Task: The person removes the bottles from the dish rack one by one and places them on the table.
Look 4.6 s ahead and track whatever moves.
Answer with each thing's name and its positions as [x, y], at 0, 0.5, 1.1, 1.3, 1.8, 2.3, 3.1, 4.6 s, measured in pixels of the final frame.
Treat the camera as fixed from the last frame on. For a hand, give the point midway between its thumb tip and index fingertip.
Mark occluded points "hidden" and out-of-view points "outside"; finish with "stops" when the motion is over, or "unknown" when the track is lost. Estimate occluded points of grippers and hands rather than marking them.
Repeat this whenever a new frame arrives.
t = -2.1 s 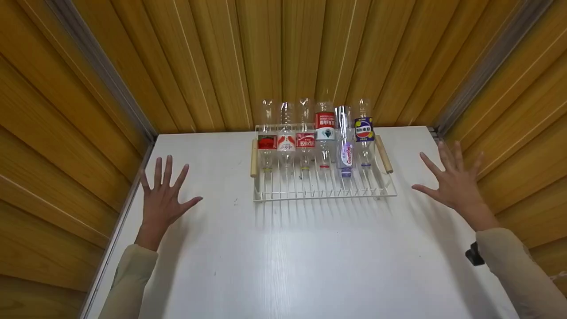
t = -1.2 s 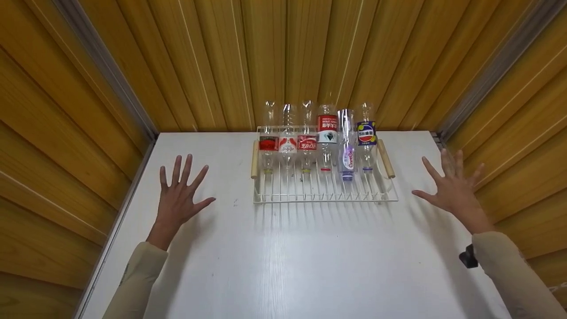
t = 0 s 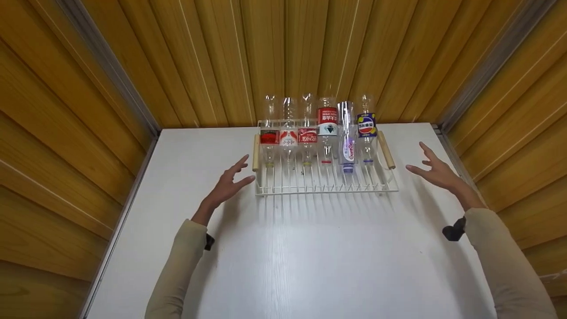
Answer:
clear Pepsi bottle with blue label: [367, 128] [367, 128] [367, 128] [367, 128] [367, 128] [366, 127] [365, 125] [364, 113]
right hand: [418, 157] [408, 158] [402, 148] [399, 144] [388, 130] [376, 126] [371, 130] [370, 118]

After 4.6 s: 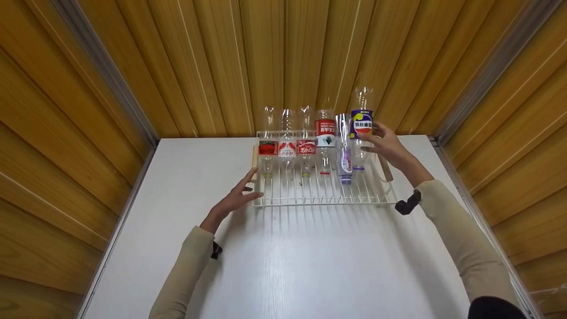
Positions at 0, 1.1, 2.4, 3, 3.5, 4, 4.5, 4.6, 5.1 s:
clear Pepsi bottle with blue label: [361, 126] [343, 137] [322, 167] [322, 185] [317, 193] [317, 198] [313, 195] [310, 193] [287, 180]
left hand: [264, 183] [264, 182] [264, 182] [270, 179] [297, 196] [302, 203] [298, 199] [295, 198] [272, 189]
right hand: [367, 130] [354, 137] [337, 172] [337, 186] [334, 193] [334, 199] [343, 186] [349, 180] [377, 161]

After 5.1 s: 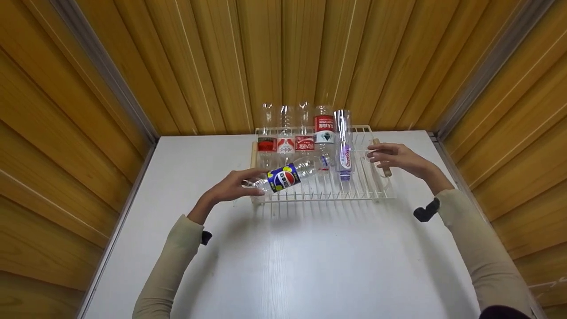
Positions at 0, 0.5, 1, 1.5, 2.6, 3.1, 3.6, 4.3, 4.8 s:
clear Pepsi bottle with blue label: [285, 176] [258, 148] [229, 141] [227, 149] [238, 153] stops
left hand: [271, 185] [248, 165] [232, 160] [236, 166] [246, 168] [242, 166] [230, 169] [258, 173] [260, 180]
right hand: [376, 157] [387, 155] [388, 162] [389, 162] [388, 162] [388, 162] [388, 162] stops

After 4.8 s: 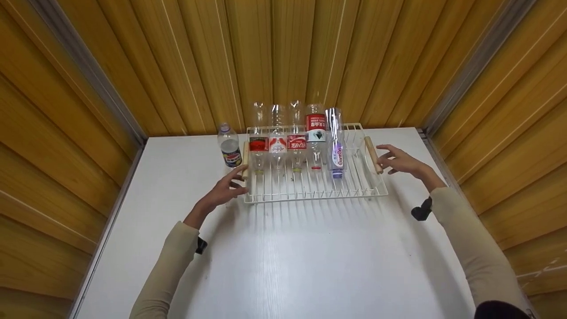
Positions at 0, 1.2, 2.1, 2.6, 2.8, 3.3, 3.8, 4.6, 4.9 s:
purple-tinted Ganten water bottle: [335, 144] [335, 144] [337, 140] [340, 136] [343, 134] [347, 123] [329, 122] [311, 146] [306, 155]
right hand: [382, 156] [347, 160] [347, 157] [350, 156] [352, 152] [357, 144] [351, 142] [340, 158] [340, 164]

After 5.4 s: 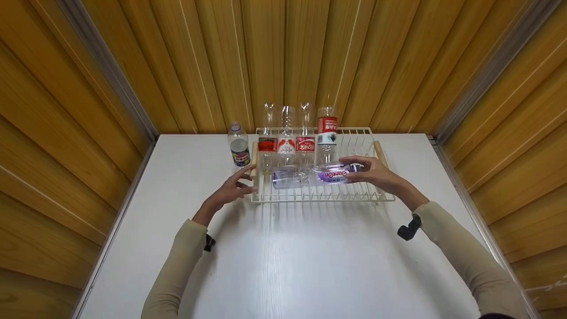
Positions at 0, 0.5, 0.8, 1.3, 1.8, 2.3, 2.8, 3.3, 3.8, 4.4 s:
purple-tinted Ganten water bottle: [313, 176] [313, 176] [310, 178] [306, 183] [305, 183] [297, 182] [275, 152] [236, 138] [214, 144] [210, 155]
left hand: [261, 179] [257, 172] [268, 175] [287, 190] [289, 191] [282, 189] [262, 171] [239, 164] [227, 163] [222, 167]
right hand: [348, 172] [349, 172] [347, 174] [342, 178] [341, 179] [357, 169] [389, 159] [395, 160] stops

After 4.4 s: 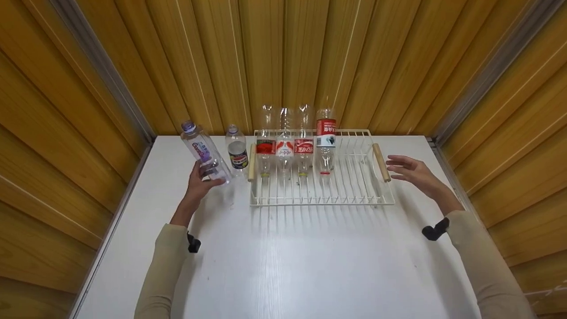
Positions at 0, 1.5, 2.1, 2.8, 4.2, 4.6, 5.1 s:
left hand: [219, 170] [224, 173] [215, 175] [241, 189] [261, 181] stops
right hand: [394, 166] [389, 171] [390, 171] [389, 170] [367, 156] [352, 156] [339, 158]

